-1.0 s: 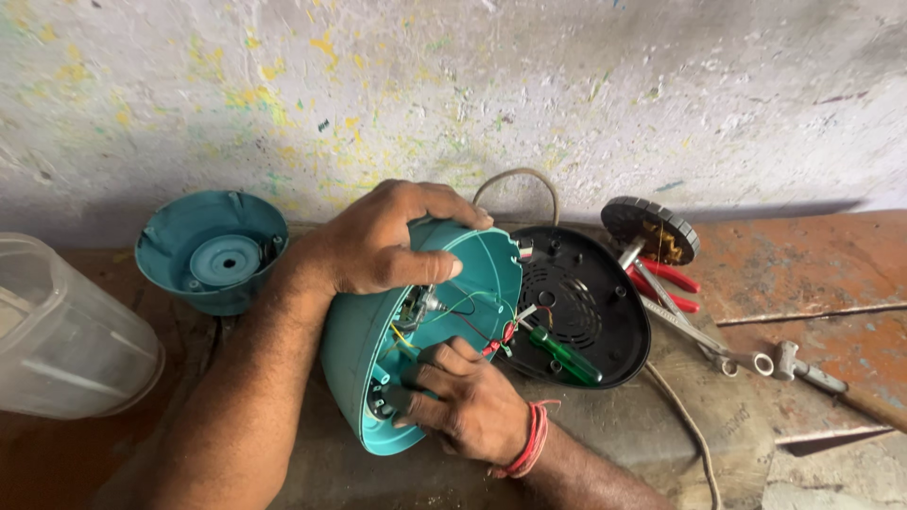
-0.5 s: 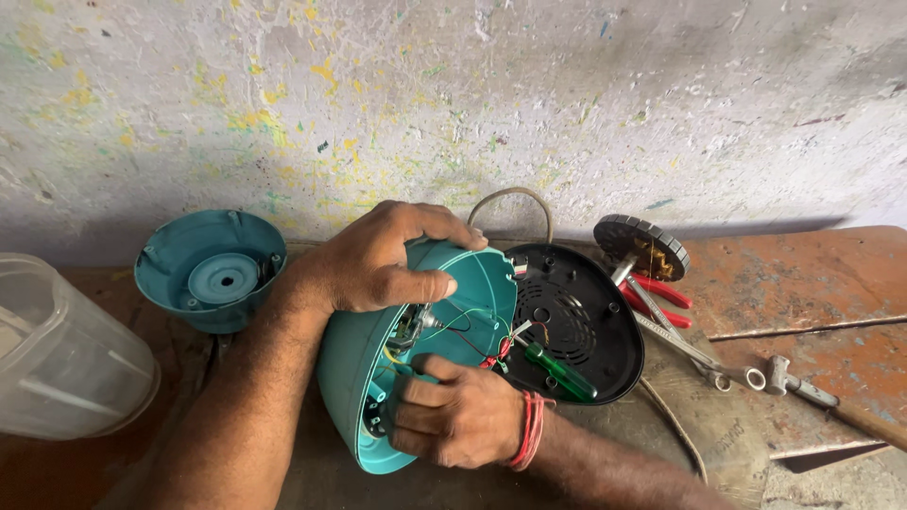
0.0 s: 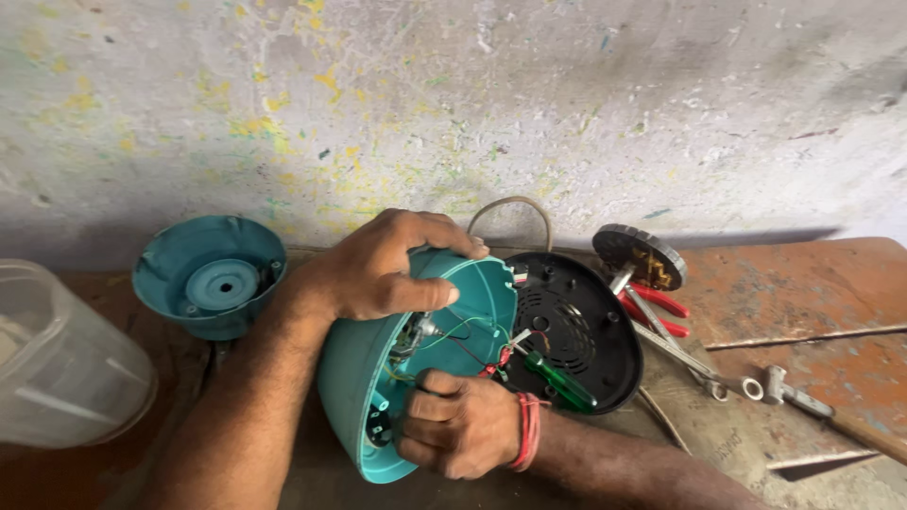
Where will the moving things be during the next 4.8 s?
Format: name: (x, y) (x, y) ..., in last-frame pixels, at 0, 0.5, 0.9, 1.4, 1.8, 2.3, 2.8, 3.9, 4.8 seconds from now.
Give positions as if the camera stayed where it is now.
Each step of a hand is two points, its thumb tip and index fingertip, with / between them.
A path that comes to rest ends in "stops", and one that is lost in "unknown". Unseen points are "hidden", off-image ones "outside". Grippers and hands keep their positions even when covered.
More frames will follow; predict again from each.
yellow wire with sleeve: (400, 374) (399, 366) (398, 366) (397, 366) (444, 366) (474, 318) (478, 377) stops
left hand: (442, 306)/(478, 257) (445, 306)/(480, 255) (447, 306)/(480, 254) (448, 305)/(479, 256) (446, 305)/(475, 256) (449, 305)/(476, 253) (453, 301)/(479, 252) (464, 283)/(475, 255) (470, 283)/(482, 254)
right hand: (427, 466)/(415, 437) (442, 443)/(417, 427) (416, 455)/(410, 407) (422, 472)/(411, 442) (471, 385)/(452, 377) (537, 309)/(535, 296) (582, 275)/(546, 281) (638, 248)/(702, 182) (610, 247)/(624, 181)

